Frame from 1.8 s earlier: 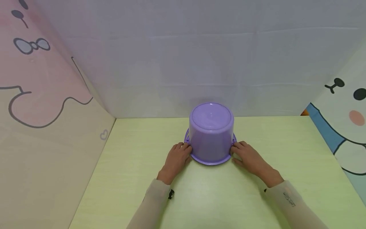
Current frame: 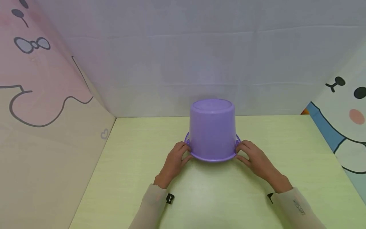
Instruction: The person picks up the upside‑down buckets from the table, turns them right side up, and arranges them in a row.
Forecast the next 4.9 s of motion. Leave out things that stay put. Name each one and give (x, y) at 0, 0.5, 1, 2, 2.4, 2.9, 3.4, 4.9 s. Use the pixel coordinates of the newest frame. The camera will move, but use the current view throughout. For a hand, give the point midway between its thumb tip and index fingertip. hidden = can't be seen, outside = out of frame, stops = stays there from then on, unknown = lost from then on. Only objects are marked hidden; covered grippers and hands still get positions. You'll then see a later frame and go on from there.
purple plastic bucket: (213, 130) (213, 129) (212, 128) (211, 125) (211, 123) (212, 126) (211, 130) (211, 131)
left hand: (191, 155) (191, 153) (190, 152) (189, 149) (188, 146) stops
right hand: (235, 156) (236, 153) (237, 151) (237, 145) (238, 145) (239, 143) (239, 142) (237, 147)

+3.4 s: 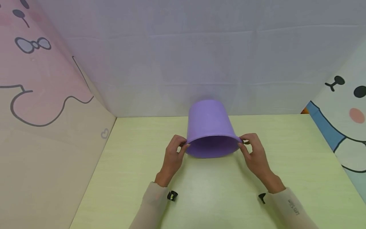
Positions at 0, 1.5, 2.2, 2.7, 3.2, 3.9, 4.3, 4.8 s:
purple plastic bucket: (211, 130) (210, 130) (211, 132) (211, 133) (211, 135) stops

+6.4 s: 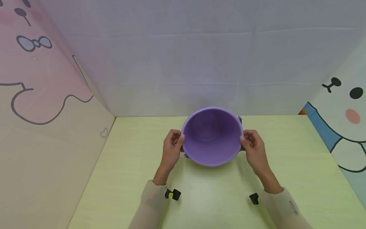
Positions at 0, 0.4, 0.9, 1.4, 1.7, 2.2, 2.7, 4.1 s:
purple plastic bucket: (212, 136) (213, 136) (213, 134) (212, 132) (212, 131) (211, 130) (210, 128) (209, 125)
left hand: (183, 136) (184, 135) (184, 133) (183, 132) (183, 131) (182, 129) (181, 128) (182, 121)
right hand: (240, 135) (242, 133) (241, 131) (240, 131) (239, 129) (238, 127) (236, 125) (235, 116)

